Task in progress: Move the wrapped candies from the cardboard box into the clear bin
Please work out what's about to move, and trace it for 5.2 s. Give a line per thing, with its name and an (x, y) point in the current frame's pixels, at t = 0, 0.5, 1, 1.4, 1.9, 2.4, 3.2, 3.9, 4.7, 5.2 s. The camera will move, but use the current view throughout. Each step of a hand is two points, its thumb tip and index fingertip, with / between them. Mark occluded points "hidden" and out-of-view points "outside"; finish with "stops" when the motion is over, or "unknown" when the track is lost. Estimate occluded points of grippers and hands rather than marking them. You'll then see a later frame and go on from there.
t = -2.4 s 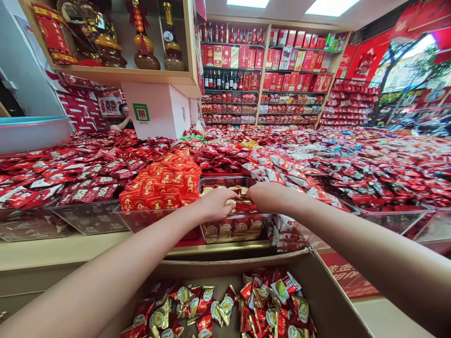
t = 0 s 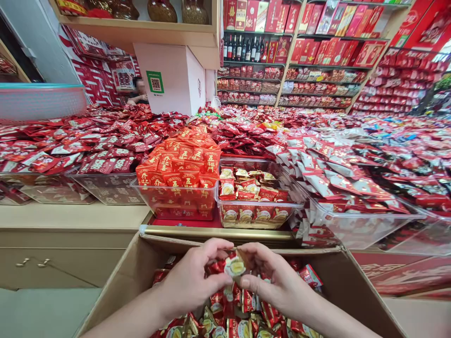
red and gold wrapped durian candy: (235, 266) (227, 278) (247, 173) (239, 185) (242, 179) (242, 186) hidden hidden hidden hidden
left hand: (230, 273)/(233, 244) (227, 257)/(226, 239) (215, 248)/(220, 232) (216, 263)/(227, 246) (214, 262)/(226, 252) (216, 269)/(229, 265) (219, 273)/(229, 270) (220, 273)/(229, 272) (220, 275)/(229, 274) (220, 278)/(229, 278)
right hand: (242, 283)/(237, 264) (241, 282)/(245, 284) (252, 172)/(256, 172) (246, 181)/(247, 182) (249, 179)/(249, 179) (247, 187)/(248, 186) (253, 182)/(253, 186) (262, 182)/(260, 185) (259, 192)/(253, 192) (256, 192)/(253, 198)

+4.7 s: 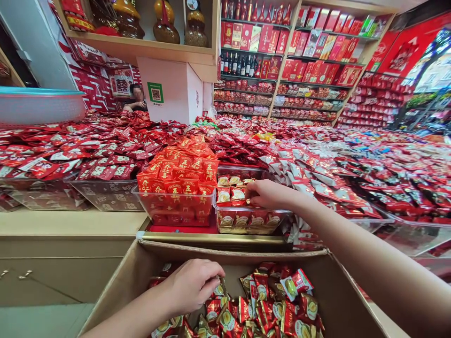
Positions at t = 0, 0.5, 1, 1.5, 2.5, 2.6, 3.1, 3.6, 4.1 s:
red and gold wrapped durian candy: hidden hidden hidden hidden (236, 273) (236, 269) (229, 276) (232, 274) (233, 299)
left hand: (217, 281)/(226, 281) (218, 284)/(226, 285) (214, 291)/(222, 288) (200, 314)/(204, 299) (232, 285)/(232, 245) (231, 279)/(230, 241) (233, 267)/(233, 274) (231, 260)/(231, 275) (229, 271)/(229, 292)
right hand: (255, 200)/(248, 201) (252, 200)/(249, 206) (253, 204)/(253, 208) (248, 326)/(239, 308) (239, 268)/(240, 275) (238, 272)/(236, 271) (234, 287)/(235, 283) (233, 292)/(233, 283) (242, 318)/(236, 298)

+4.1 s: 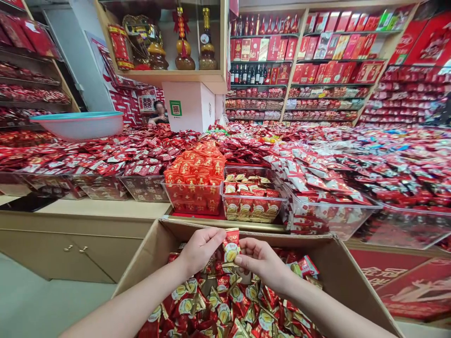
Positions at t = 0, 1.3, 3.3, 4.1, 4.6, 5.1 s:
left hand: (228, 231)/(228, 247) (210, 227)/(211, 238) unknown
right hand: (235, 258)/(234, 252) (263, 174)/(265, 178) (260, 179)/(258, 180) (265, 187)/(261, 187) (243, 275)/(241, 280) (245, 289)/(236, 281)

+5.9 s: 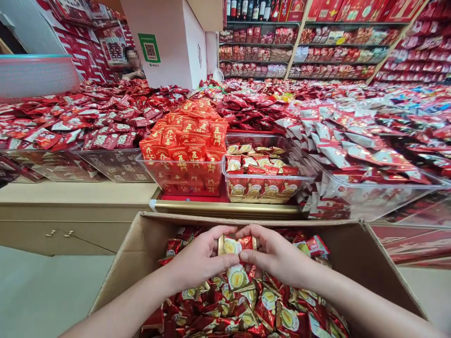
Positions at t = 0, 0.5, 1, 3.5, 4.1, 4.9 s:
red and gold wrapped durian candy: (235, 247) (229, 246) (233, 234) hidden hidden hidden
red and gold wrapped durian candy: hidden hidden hidden hidden (232, 248) (232, 236)
left hand: (240, 258)/(240, 236) (235, 255)/(232, 247) (231, 240)/(222, 250) unknown
right hand: (240, 254)/(238, 244) (243, 245)/(244, 251) (236, 239)/(246, 233) unknown

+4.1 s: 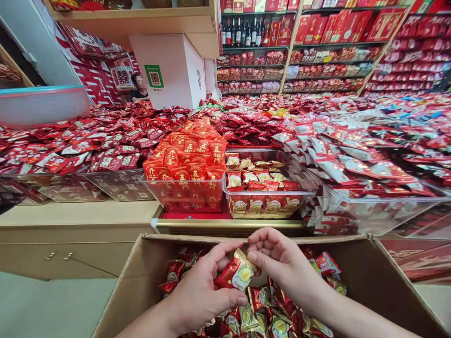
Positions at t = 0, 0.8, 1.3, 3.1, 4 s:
red and gold wrapped durian candy: (237, 272) (237, 259) (235, 257) hidden hidden
left hand: (246, 300)/(244, 245) (220, 237)/(227, 232) (229, 251)/(223, 227) (232, 265)/(236, 261) (227, 252)/(235, 233)
right hand: (249, 252)/(251, 243) (262, 268)/(245, 269) (247, 262)/(252, 262) (255, 147)/(255, 151) (230, 256)/(233, 261)

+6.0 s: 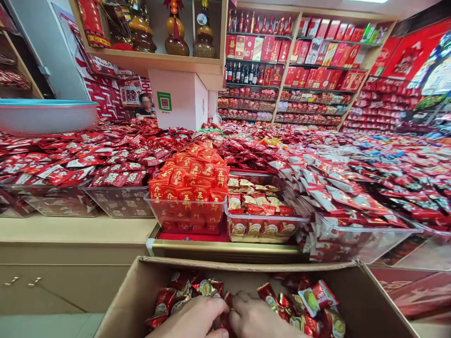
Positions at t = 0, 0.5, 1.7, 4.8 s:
left hand: (225, 332)/(234, 328) (223, 336)/(229, 316) (247, 295)/(248, 271) unknown
right hand: (232, 326)/(235, 323) outside (251, 302)/(246, 267) (241, 337)/(238, 322)

